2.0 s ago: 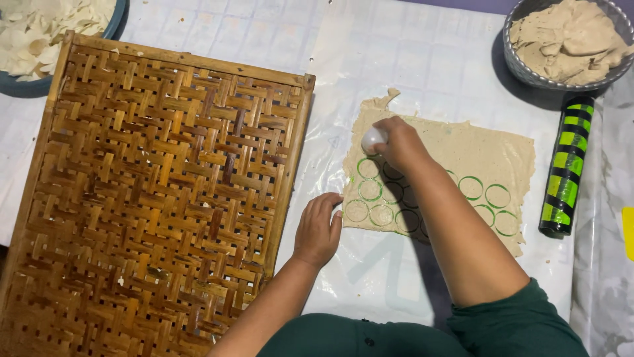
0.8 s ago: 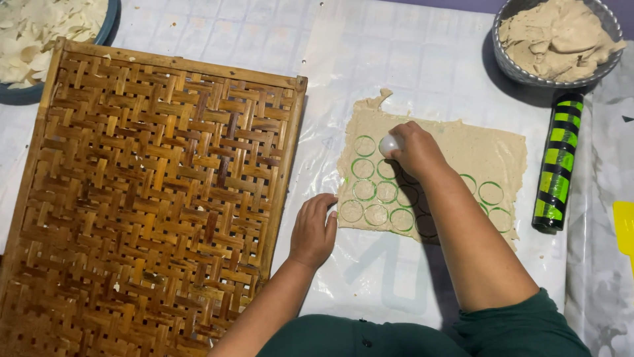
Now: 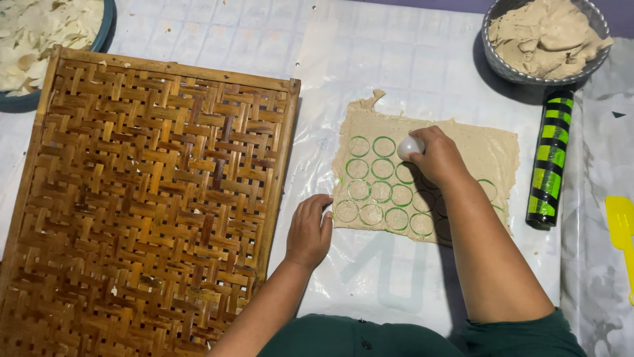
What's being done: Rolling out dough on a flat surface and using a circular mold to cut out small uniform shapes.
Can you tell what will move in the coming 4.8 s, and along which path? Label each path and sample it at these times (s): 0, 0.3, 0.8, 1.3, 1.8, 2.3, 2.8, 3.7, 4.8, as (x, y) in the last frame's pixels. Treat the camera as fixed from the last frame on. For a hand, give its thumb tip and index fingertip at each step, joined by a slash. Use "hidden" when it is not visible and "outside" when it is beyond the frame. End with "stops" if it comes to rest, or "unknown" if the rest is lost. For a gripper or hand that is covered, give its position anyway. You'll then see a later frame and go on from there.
small white round dough cutter: (410, 148) (407, 147) (408, 147) (437, 152) (434, 154) (435, 152) (462, 156) (460, 156) (488, 163)
right hand: (407, 158)/(413, 135) (405, 157)/(412, 136) (409, 156)/(413, 135) (434, 163)/(442, 139) (431, 165)/(439, 142) (431, 162)/(440, 141) (457, 165)/(467, 141) (456, 167)/(467, 144) (479, 173)/(494, 150)

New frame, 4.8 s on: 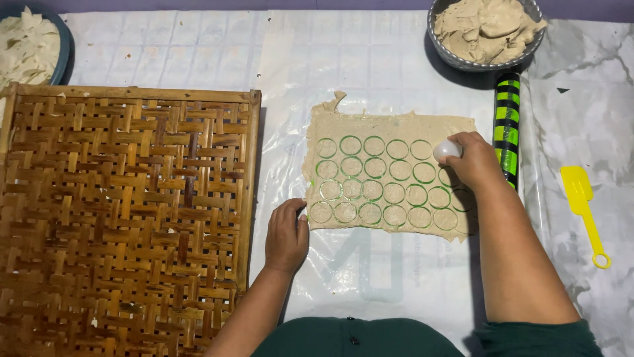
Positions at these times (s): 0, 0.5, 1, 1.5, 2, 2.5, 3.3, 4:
small white round dough cutter: (447, 152) (455, 146) (470, 131) (466, 133) (463, 125) (445, 130) (442, 128) (419, 128)
right hand: (440, 162)/(451, 138) (453, 154)/(462, 132) (467, 140)/(477, 116) (461, 143)/(473, 122) (461, 135)/(470, 113) (440, 140)/(448, 118) (438, 138)/(445, 115) (416, 139)/(421, 117)

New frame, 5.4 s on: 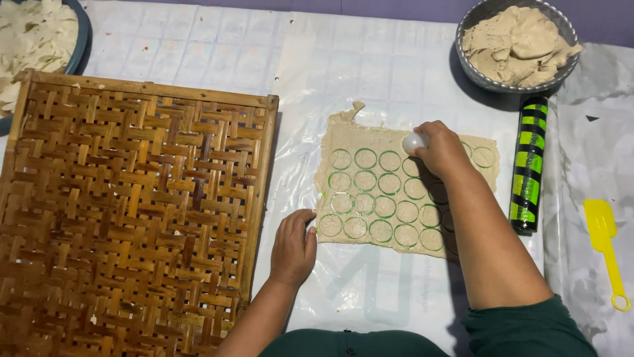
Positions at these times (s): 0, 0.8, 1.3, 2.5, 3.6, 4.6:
small white round dough cutter: (414, 143) (395, 137) (391, 138) (366, 135) (345, 136) (348, 132)
right hand: (412, 153)/(416, 131) (394, 147)/(396, 124) (391, 147)/(393, 126) (366, 145)/(366, 124) (345, 145)/(344, 124) (351, 141)/(350, 120)

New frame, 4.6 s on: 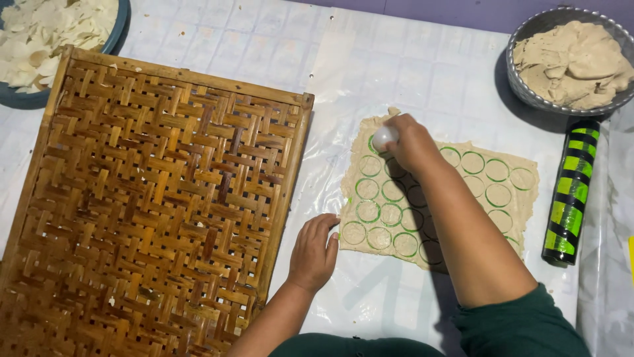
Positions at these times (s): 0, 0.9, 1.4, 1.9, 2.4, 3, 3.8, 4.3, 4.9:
small white round dough cutter: (384, 137) (437, 121) stops
clump of dough trimmings: hidden hidden (368, 126) (349, 146) (331, 193) (333, 229) (325, 290) (334, 264) (371, 276)
left hand: (335, 236)/(336, 220) (335, 235)/(337, 220) (335, 234)/(336, 218) (334, 232)/(335, 217) (320, 227)/(316, 207) (309, 225)/(307, 205) (310, 227)/(309, 210) (313, 228)/(311, 210) (317, 228)/(316, 210)
right hand: (387, 147)/(387, 125) (380, 127)/(387, 105) (373, 125)/(374, 122) (351, 150)/(359, 139) (334, 198)/(337, 176) (327, 247)/(327, 232) (331, 296)/(335, 283) (339, 273)/(344, 263) (369, 283)/(379, 270)

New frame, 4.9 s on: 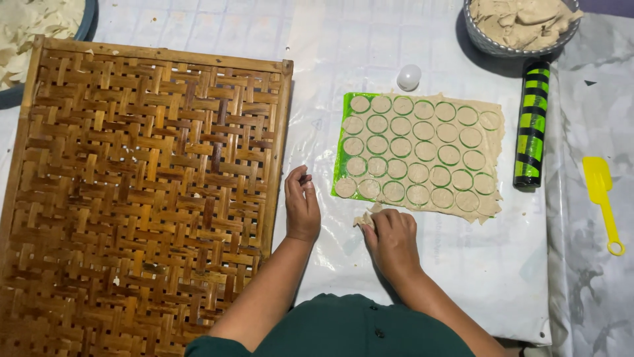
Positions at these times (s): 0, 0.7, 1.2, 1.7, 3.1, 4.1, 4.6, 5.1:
clump of dough trimmings: (364, 220) (397, 219) (389, 219) (412, 223) (411, 215) (458, 227) (417, 216) (446, 216)
right hand: (362, 227)/(370, 214) (395, 224)/(406, 211) (392, 225)/(400, 213) (416, 230)/(423, 219) (415, 217)/(420, 209) (466, 227)/(472, 222) (421, 216)/(428, 212) (455, 209)/(453, 208)

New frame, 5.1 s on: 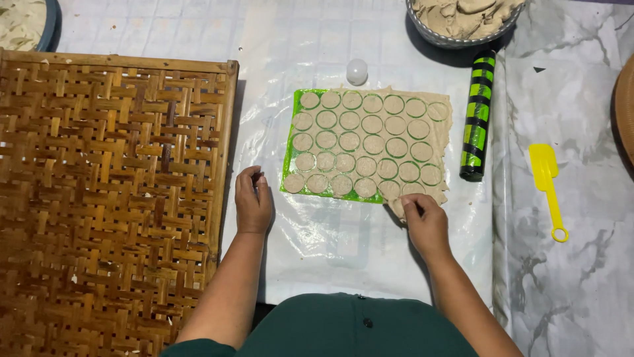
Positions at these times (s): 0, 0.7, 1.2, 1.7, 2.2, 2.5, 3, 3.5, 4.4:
green and black striped rolling pin: (478, 115) (478, 115) (478, 115) (478, 115) (478, 108) (482, 93) (484, 99) stops
clump of dough trimmings: (398, 208) (384, 201) (421, 219) (412, 204) (435, 215) (435, 215) (431, 214) (448, 192) (461, 156)
left hand: (261, 177)/(258, 168) (263, 177)/(259, 168) (265, 177)/(261, 167) (265, 177)/(260, 168) (266, 176)/(260, 166) (266, 176)/(260, 165) (264, 177)/(260, 168) (267, 183)/(268, 175) (284, 192)/(284, 184)
right hand: (404, 201)/(404, 200) (379, 202)/(390, 196) (421, 223)/(429, 214) (408, 211)/(415, 206) (455, 179)/(474, 163) (461, 153)/(483, 128) (425, 227)/(434, 208) (447, 196)/(448, 187) (462, 162)/(473, 152)

